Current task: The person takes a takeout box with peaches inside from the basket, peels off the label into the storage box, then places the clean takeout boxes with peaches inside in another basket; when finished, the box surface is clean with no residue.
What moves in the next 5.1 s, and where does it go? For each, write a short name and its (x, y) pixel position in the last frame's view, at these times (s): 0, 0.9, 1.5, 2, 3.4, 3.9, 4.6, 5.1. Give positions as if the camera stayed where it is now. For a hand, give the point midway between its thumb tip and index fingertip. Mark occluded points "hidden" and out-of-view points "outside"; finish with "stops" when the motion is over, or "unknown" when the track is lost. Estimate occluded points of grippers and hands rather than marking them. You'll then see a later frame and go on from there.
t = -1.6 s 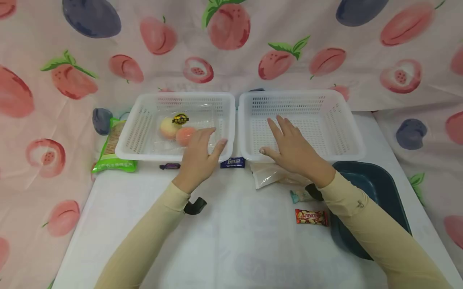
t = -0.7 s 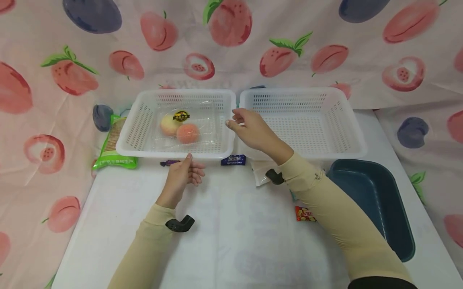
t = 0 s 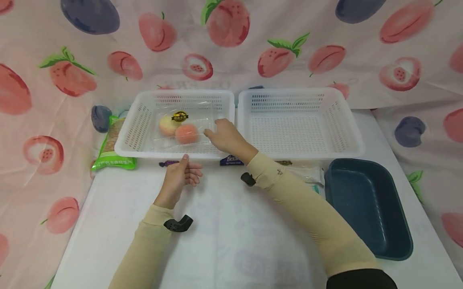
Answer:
clear plastic takeout box with two peaches: (184, 125) (184, 125) (180, 126) (177, 126) (191, 115) (198, 117) (219, 135) (233, 150)
black and yellow label sticker: (179, 116) (179, 117) (176, 117) (172, 117) (188, 104) (196, 103) (219, 120) (233, 135)
right hand: (212, 128) (207, 133) (204, 134) (204, 130) (228, 121) (243, 124) (267, 144) (281, 161)

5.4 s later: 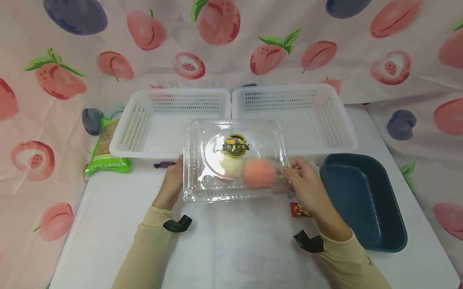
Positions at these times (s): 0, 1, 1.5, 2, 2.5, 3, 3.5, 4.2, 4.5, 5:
clear plastic takeout box with two peaches: (235, 160) (248, 198) (251, 201) (252, 208) (250, 200) stops
black and yellow label sticker: (235, 145) (247, 185) (249, 190) (248, 196) (247, 188) stops
left hand: (191, 160) (193, 163) (193, 163) (193, 163) (194, 163) (193, 162) (189, 161) (204, 175) (209, 182) (212, 186)
right hand: (285, 170) (291, 203) (292, 209) (291, 211) (290, 205) (288, 205) (290, 198) (296, 168) (280, 163) (252, 166)

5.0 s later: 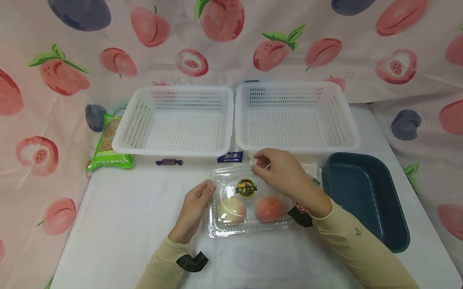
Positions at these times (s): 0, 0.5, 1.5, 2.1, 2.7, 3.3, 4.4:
black and yellow label sticker: (246, 188) (246, 188) (243, 189) (243, 187) (252, 172) (297, 157) (345, 174)
right hand: (255, 164) (248, 175) (252, 181) (248, 178) (259, 167) (303, 152) (353, 169)

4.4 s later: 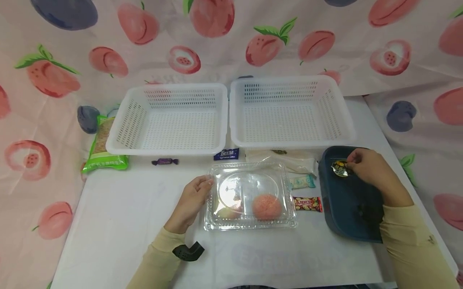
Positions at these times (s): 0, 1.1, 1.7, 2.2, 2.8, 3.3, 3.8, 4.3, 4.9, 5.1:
right hand: (349, 163) (345, 174) (345, 175) (342, 173) (326, 170) (343, 100) (351, 105) (352, 112) (347, 116) (346, 116)

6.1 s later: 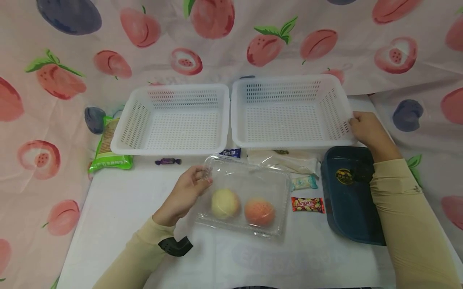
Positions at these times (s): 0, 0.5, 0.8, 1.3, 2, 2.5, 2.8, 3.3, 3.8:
clear plastic takeout box with two peaches: (244, 197) (241, 167) (243, 142) (268, 108) (281, 107) (283, 114) (284, 114) stops
left hand: (211, 174) (200, 149) (201, 127) (227, 96) (245, 92) (246, 98) (249, 99) (253, 107) (253, 110)

